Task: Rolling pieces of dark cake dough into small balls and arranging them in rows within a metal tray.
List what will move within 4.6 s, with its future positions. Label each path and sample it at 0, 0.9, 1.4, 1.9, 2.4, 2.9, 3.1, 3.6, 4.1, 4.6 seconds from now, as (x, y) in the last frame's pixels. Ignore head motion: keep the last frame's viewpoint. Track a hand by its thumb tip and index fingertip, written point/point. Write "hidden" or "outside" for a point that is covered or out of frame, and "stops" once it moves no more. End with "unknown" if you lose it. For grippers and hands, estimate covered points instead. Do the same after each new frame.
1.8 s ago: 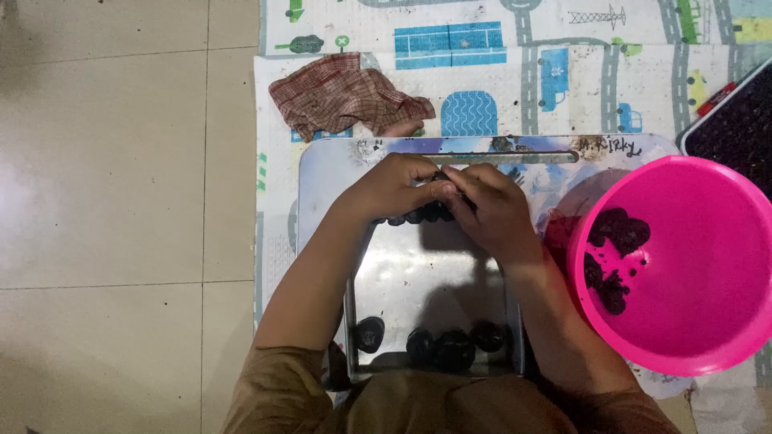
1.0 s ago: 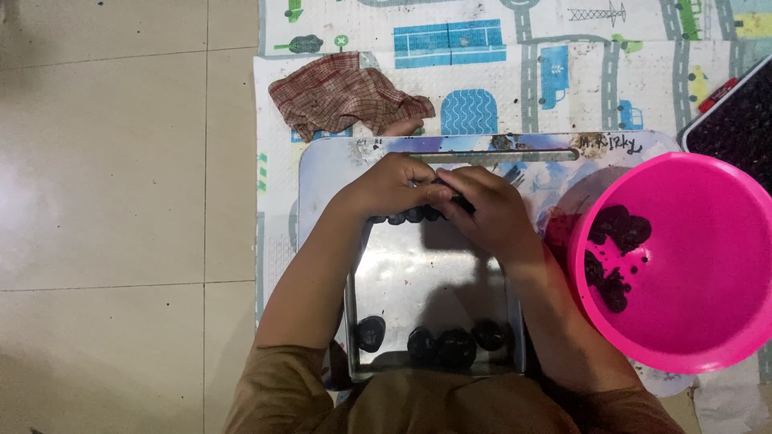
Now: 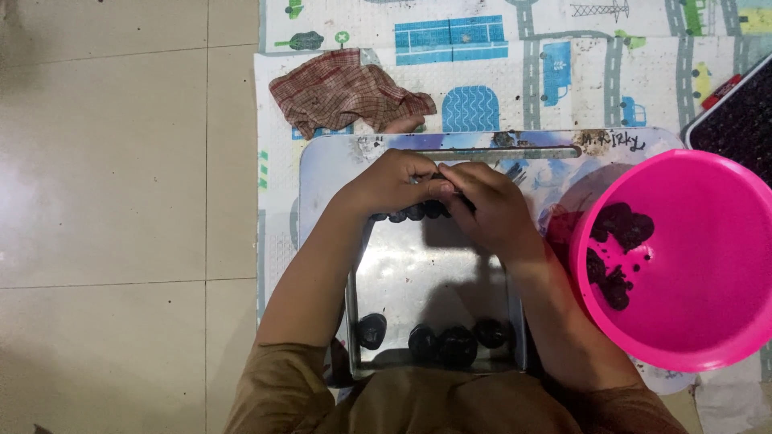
left hand: (456, 193)/(433, 199) (454, 202)/(437, 202) (455, 208)/(444, 208) (453, 207)/(437, 211) (456, 209)/(434, 212) (455, 197)/(441, 197) (456, 193)/(448, 196) (451, 187)/(444, 184) (455, 199)/(438, 204) (453, 197)/(442, 203)

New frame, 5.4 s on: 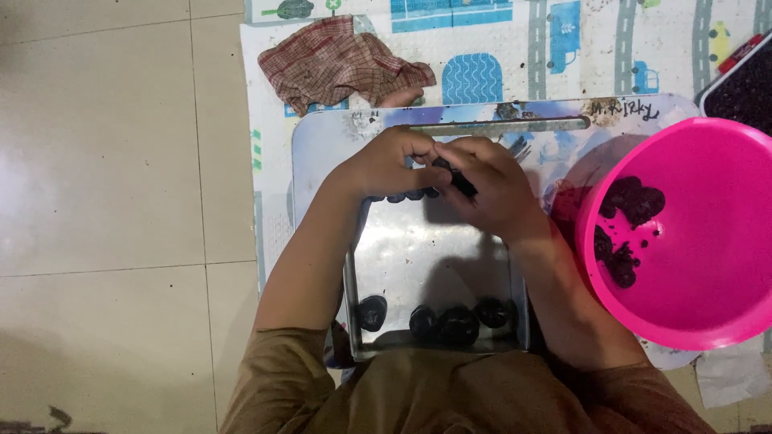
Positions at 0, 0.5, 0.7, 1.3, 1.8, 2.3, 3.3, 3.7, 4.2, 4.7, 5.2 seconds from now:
dark cake dough piece: (442, 164) (441, 168) (443, 163) (439, 156) (432, 146) (435, 140) (454, 151) stops
left hand: (453, 190)/(440, 186) (460, 189)/(442, 185) (461, 179)/(442, 181) (455, 168)/(452, 165) (447, 154)/(446, 151) (447, 147)/(445, 135) (451, 159)/(451, 142) (451, 161)/(452, 146) (451, 157)/(453, 145) (452, 158)/(455, 143) (453, 159)/(457, 139)
right hand: (436, 179)/(434, 144) (445, 177)/(439, 152) (438, 174)/(439, 143) (440, 175)/(448, 136) (442, 169)/(453, 127) (448, 164)/(455, 145) (462, 156)/(457, 146) stops

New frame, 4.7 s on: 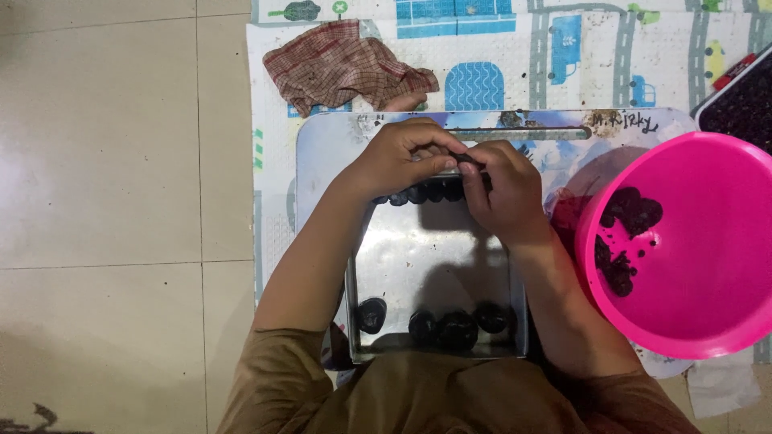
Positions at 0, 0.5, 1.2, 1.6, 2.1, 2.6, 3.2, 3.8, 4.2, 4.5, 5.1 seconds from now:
left hand: (458, 163)/(462, 149) (459, 164)/(463, 144) (455, 161)/(459, 142) (457, 163)/(459, 142) (454, 154)/(458, 133) (452, 157)/(456, 136) (454, 165)/(460, 137) (451, 150)/(457, 139) (456, 148)/(465, 137) (452, 147)/(457, 126) (453, 153)/(463, 133)
right hand: (467, 162)/(467, 155) (465, 163)/(467, 155) (462, 161)/(466, 162) (463, 161)/(467, 160) (467, 158)/(470, 156) (469, 157)/(468, 154) (471, 161)/(474, 142) (469, 164)/(478, 149) (470, 158)/(469, 140) (470, 157)/(474, 135) (471, 160)/(469, 145)

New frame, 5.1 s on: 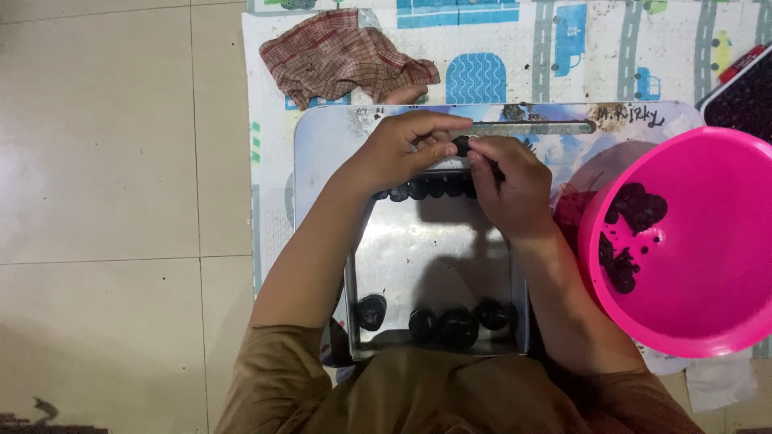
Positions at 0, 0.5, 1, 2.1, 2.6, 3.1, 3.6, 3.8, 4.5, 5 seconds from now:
left hand: (455, 148)/(466, 128) (458, 146)/(465, 134) (461, 154)/(461, 148) (457, 156)/(457, 151) (454, 162)/(445, 162) (455, 156)/(450, 157) (458, 161)/(451, 161) (453, 155)/(446, 162) (459, 164)/(451, 162) (457, 154)/(454, 147)
right hand: (474, 155)/(472, 139) (460, 163)/(471, 137) (456, 168)/(460, 143) (453, 169)/(464, 135) (457, 165)/(466, 136) (463, 162)/(471, 134) (458, 164)/(473, 145) (448, 167)/(475, 145) (471, 158)/(472, 130) (470, 156)/(474, 144)

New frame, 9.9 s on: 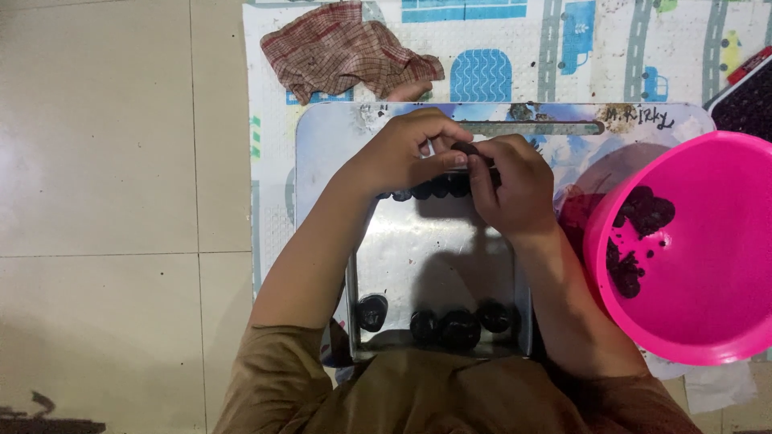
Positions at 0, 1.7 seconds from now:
right hand: (476, 155)/(474, 151) (467, 182)/(478, 159)

